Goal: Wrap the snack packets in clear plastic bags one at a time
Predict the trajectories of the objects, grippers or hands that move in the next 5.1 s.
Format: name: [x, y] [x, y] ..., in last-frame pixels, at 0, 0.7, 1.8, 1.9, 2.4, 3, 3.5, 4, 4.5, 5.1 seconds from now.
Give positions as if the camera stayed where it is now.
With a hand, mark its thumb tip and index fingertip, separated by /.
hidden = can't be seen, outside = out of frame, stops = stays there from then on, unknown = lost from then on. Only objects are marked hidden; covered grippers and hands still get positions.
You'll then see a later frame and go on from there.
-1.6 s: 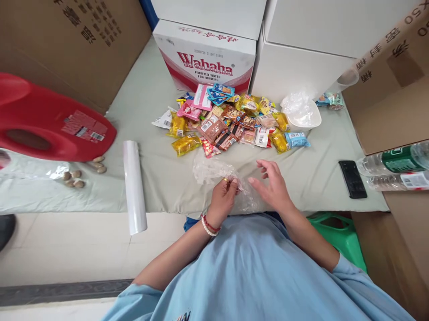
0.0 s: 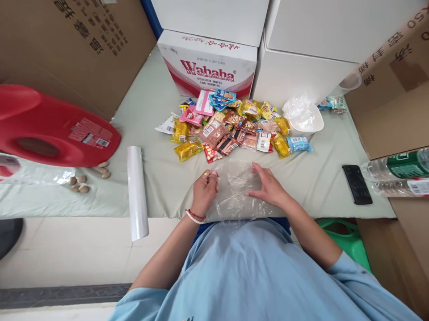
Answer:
clear plastic bag: [238, 191] [240, 191] [237, 200] [236, 199] [235, 199] [234, 199] [237, 201] [233, 202] [229, 203] [229, 201]
brown and black snack packet: [227, 144] [227, 144] [233, 185] [234, 188] [235, 186] [235, 186] [235, 186] [230, 187] [231, 185] [227, 185]
red and cream snack packet: hidden hidden [225, 145] [225, 145] [226, 145] [242, 176] [241, 183] [234, 186] [237, 186] [233, 185]
left hand: [216, 171]/[218, 178] [218, 184]/[217, 173] [220, 189]/[214, 171] [219, 189]/[213, 171] unknown
right hand: [248, 190]/[252, 167] [261, 170]/[261, 170] [236, 193]/[233, 172] [235, 197]/[232, 178] [231, 158]/[230, 150] [247, 178]/[242, 169] [245, 183]/[240, 181] [233, 196]/[232, 180] [240, 192]/[230, 178] [237, 190]/[224, 176]

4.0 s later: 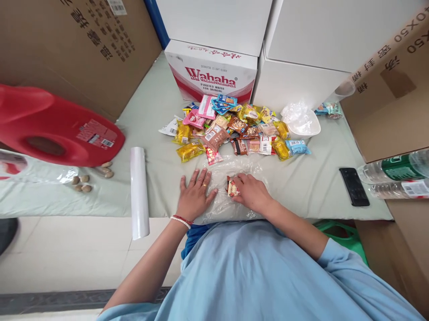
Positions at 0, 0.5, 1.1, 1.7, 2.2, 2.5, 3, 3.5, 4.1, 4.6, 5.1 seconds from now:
clear plastic bag: [233, 203] [229, 204] [229, 202] [231, 201] [230, 199] [233, 196] [234, 184] [232, 175] [236, 182] [228, 187] [244, 182]
right hand: [233, 196]/[233, 181] [240, 193]/[231, 179] [237, 191]/[225, 177] [232, 191]/[225, 178] [240, 199]/[235, 179] [264, 219]/[260, 215] [266, 183]/[267, 186] [256, 165]/[254, 160] [238, 175]/[233, 175] [236, 194]/[229, 194] [243, 200]/[234, 198]

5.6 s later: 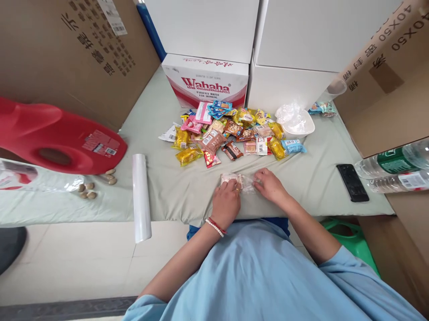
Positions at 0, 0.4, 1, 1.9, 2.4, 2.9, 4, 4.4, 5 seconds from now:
clear plastic bag: [239, 183] [224, 179] [247, 180] [322, 125] [324, 106] stops
red and cream snack packet: [237, 184] [224, 179] [247, 180] [322, 125] [324, 106] stops
clear plastic bag: hidden hidden hidden [288, 118] [288, 118] [287, 118] [228, 195] [216, 206] [231, 200]
left hand: [237, 192]/[241, 186] [221, 197]/[229, 191] [244, 189]/[248, 179] unknown
right hand: [253, 183]/[252, 182] [228, 177]/[226, 178] [252, 171]/[249, 176] [327, 121]/[327, 121] [330, 99]/[324, 104] [286, 116]/[286, 114] [282, 162]/[282, 161] [293, 130]/[298, 124] [265, 156]/[265, 154]

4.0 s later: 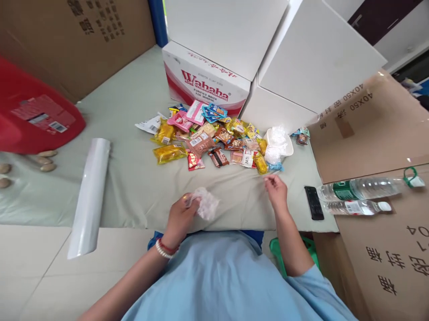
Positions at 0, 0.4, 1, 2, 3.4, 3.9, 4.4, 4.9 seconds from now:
clear plastic bag: [204, 203] [189, 215] [207, 210] [207, 189] [209, 190] [212, 199] [216, 186] [210, 187]
left hand: [202, 198]/[200, 202] [188, 213]/[186, 212] [199, 203]/[198, 207] [192, 190]/[187, 196] [211, 197]/[206, 196] [184, 181]/[177, 185] [189, 193]/[192, 178] [199, 193]/[204, 188]
right hand: [265, 178]/[264, 177] [276, 151]/[281, 147] [251, 170]/[251, 168] unknown

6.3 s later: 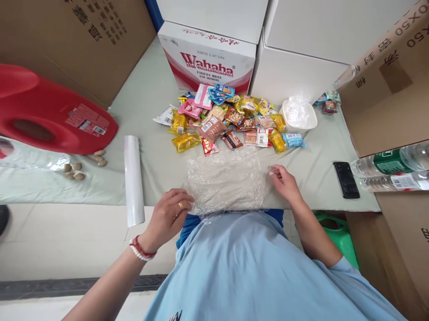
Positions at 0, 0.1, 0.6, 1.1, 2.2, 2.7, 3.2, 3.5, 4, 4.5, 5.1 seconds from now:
clear plastic bag: [226, 183] [227, 181] [237, 186] [232, 184] hidden [233, 189] [235, 189] [234, 189] [232, 185] [232, 187] [232, 182]
red and cream snack packet: [209, 147] [209, 147] [209, 147] [222, 142] [227, 144] [232, 169] [230, 175] [231, 177] [243, 166] [227, 180] [232, 179]
brown and black snack packet: [231, 140] [231, 140] [230, 141] hidden hidden [229, 168] hidden hidden hidden hidden hidden
large brown snack packet: [212, 128] [212, 128] [212, 128] [227, 124] [239, 121] stops
left hand: [187, 208]/[195, 211] [198, 196]/[205, 192] [218, 191]/[215, 172] [217, 192]/[214, 173] unknown
right hand: [267, 177]/[265, 171] [259, 180]/[261, 167] [235, 154]/[236, 154] [223, 144]/[227, 143] [223, 144]/[234, 132] [235, 173]/[227, 160] [231, 183]/[229, 168] [238, 182]/[230, 169] [248, 174]/[242, 161] [235, 184]/[230, 175] [263, 209]/[252, 201]

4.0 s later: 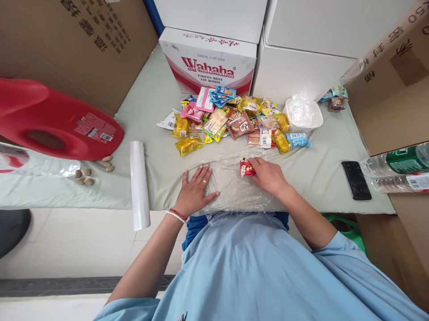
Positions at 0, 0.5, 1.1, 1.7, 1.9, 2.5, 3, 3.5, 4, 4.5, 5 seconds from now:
clear plastic bag: [236, 187] [237, 189] [236, 185] [230, 176] [229, 175] [233, 176] [228, 186] [229, 185] [237, 180] [222, 177] [236, 175]
red and cream snack packet: [247, 168] [231, 183] [236, 182] [236, 182] [236, 182] [239, 179] [231, 184] [227, 183] [233, 179] [222, 177] [237, 175]
left hand: [217, 191]/[212, 169] [217, 192]/[211, 170] [209, 221]/[221, 217] [203, 180]/[202, 183] [194, 174]/[192, 172] [233, 185]/[236, 181] [201, 185]/[206, 180] [222, 183]/[218, 189] [234, 187]/[238, 184] [231, 196]/[237, 193] [231, 183]/[232, 172]
right hand: [252, 176]/[246, 163] [239, 187]/[234, 177] [268, 212]/[257, 203] [259, 173]/[262, 177] [258, 168]/[260, 172] [232, 162]/[230, 162] [236, 199]/[227, 189] [233, 202]/[224, 193] [246, 175]/[248, 165] [228, 172]/[227, 175] [236, 168]/[235, 172]

